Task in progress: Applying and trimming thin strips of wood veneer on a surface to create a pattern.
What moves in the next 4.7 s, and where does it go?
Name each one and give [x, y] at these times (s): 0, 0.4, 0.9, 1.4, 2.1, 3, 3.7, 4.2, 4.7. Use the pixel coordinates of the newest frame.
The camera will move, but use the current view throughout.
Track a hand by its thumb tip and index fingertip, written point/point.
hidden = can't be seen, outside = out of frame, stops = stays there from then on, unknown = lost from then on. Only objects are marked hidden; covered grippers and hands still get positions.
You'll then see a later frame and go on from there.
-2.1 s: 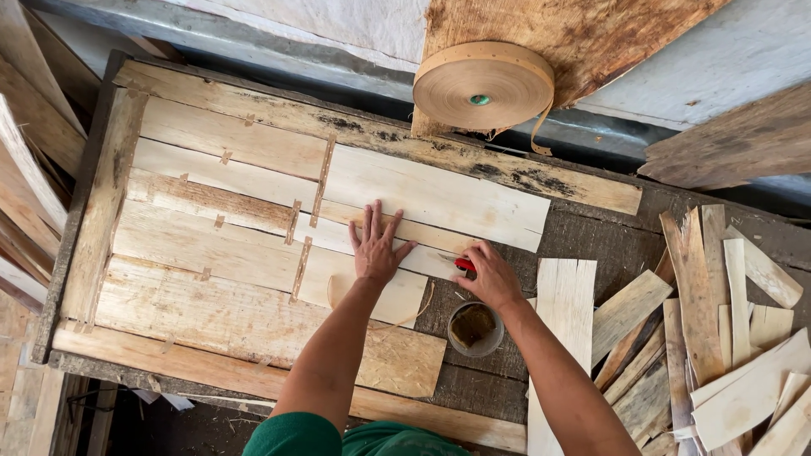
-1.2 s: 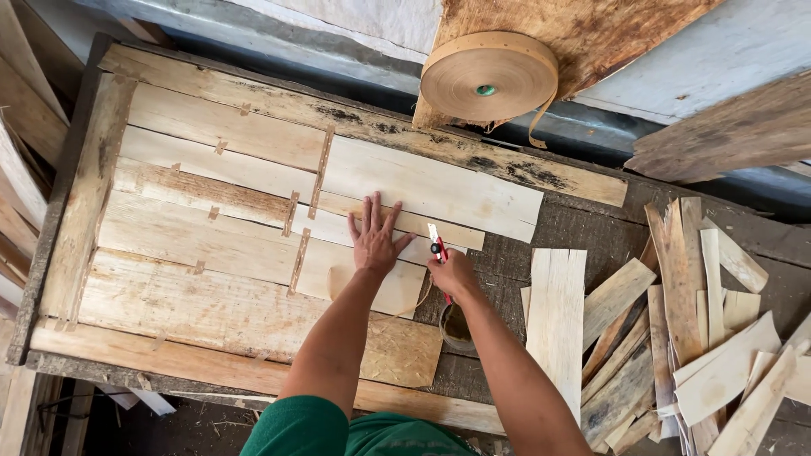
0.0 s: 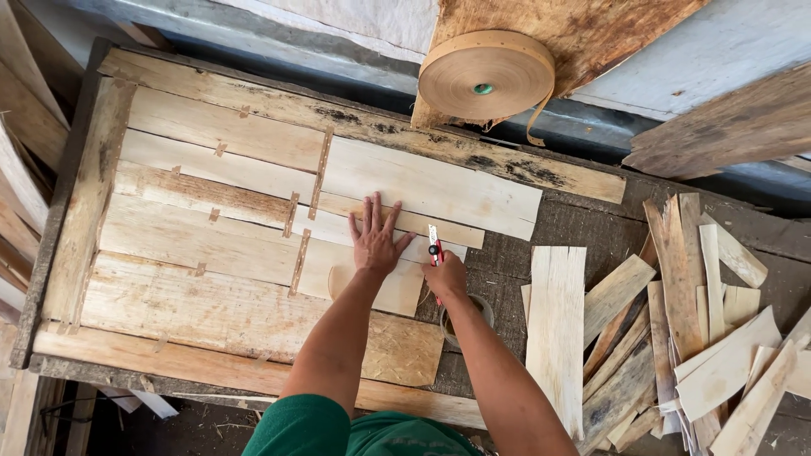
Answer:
red utility knife: [436, 253] [462, 233] [466, 231] [421, 205] [416, 204] [419, 209] [433, 219] [426, 212] [417, 202]
right hand: [424, 265]/[435, 265] [453, 240]/[462, 241] [464, 239]/[467, 226] [428, 214]/[423, 187] [429, 212]/[415, 188] [432, 218]/[413, 189] [449, 230]/[431, 207] [435, 223]/[427, 196] [424, 210]/[416, 185]

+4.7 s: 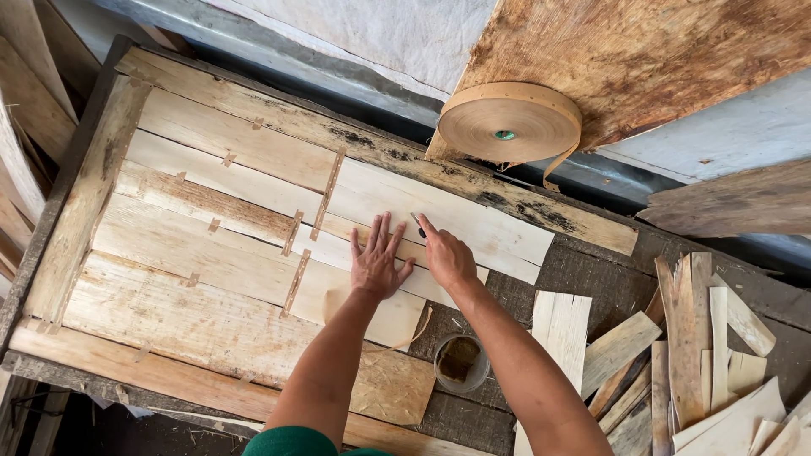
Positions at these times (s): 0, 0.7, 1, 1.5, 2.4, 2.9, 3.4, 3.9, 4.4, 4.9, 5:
red utility knife: [422, 232] [422, 230] [423, 234] [436, 249] [452, 217] [451, 216] [424, 230] [423, 230] [429, 242] [446, 260] [469, 272]
right hand: [429, 242]/[423, 215] [434, 236]/[420, 210] [440, 246]/[423, 220] [453, 264]/[436, 236] [457, 226]/[464, 202] [455, 229]/[462, 205] [431, 240]/[427, 215] [430, 241]/[425, 215] [443, 253]/[429, 227] [453, 275]/[447, 248] [466, 282]/[469, 264]

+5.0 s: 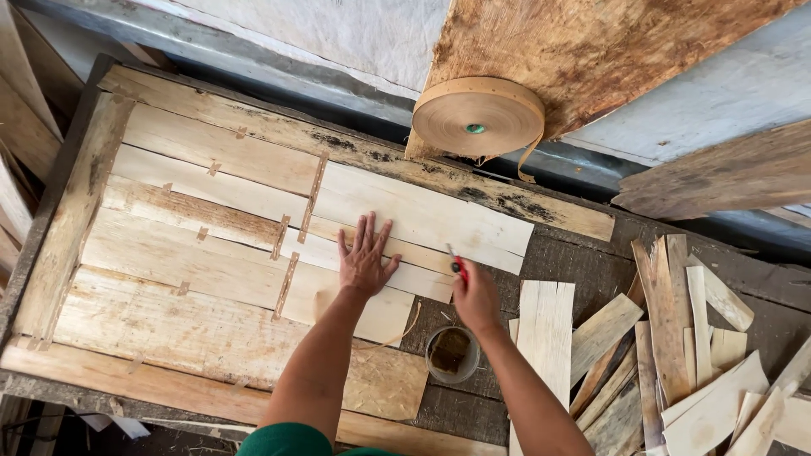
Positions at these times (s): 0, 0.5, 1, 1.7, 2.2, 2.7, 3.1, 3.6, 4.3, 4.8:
red utility knife: [457, 267] [496, 296] stops
strip of brown paper tape: [384, 343] [384, 343] [337, 345] [444, 379] [466, 393] [468, 386] [470, 366] [459, 368] [428, 355] [392, 292]
left hand: [400, 255]/[388, 219] [401, 258]/[388, 220] [417, 320]/[403, 311] [443, 377]/[442, 372] [456, 402]/[451, 392] [458, 382]/[450, 379] [456, 366]/[446, 374] [457, 364]/[441, 366] [412, 365]/[414, 369] [381, 300]/[385, 307]
right hand: [454, 277]/[456, 259] [497, 307]/[505, 300] [467, 344]/[470, 330] [456, 375]/[452, 366] [469, 376]/[466, 370] [483, 368]/[485, 363] [469, 363]/[495, 345] [456, 354]/[486, 345] [462, 342]/[477, 344] [417, 276]/[422, 265]

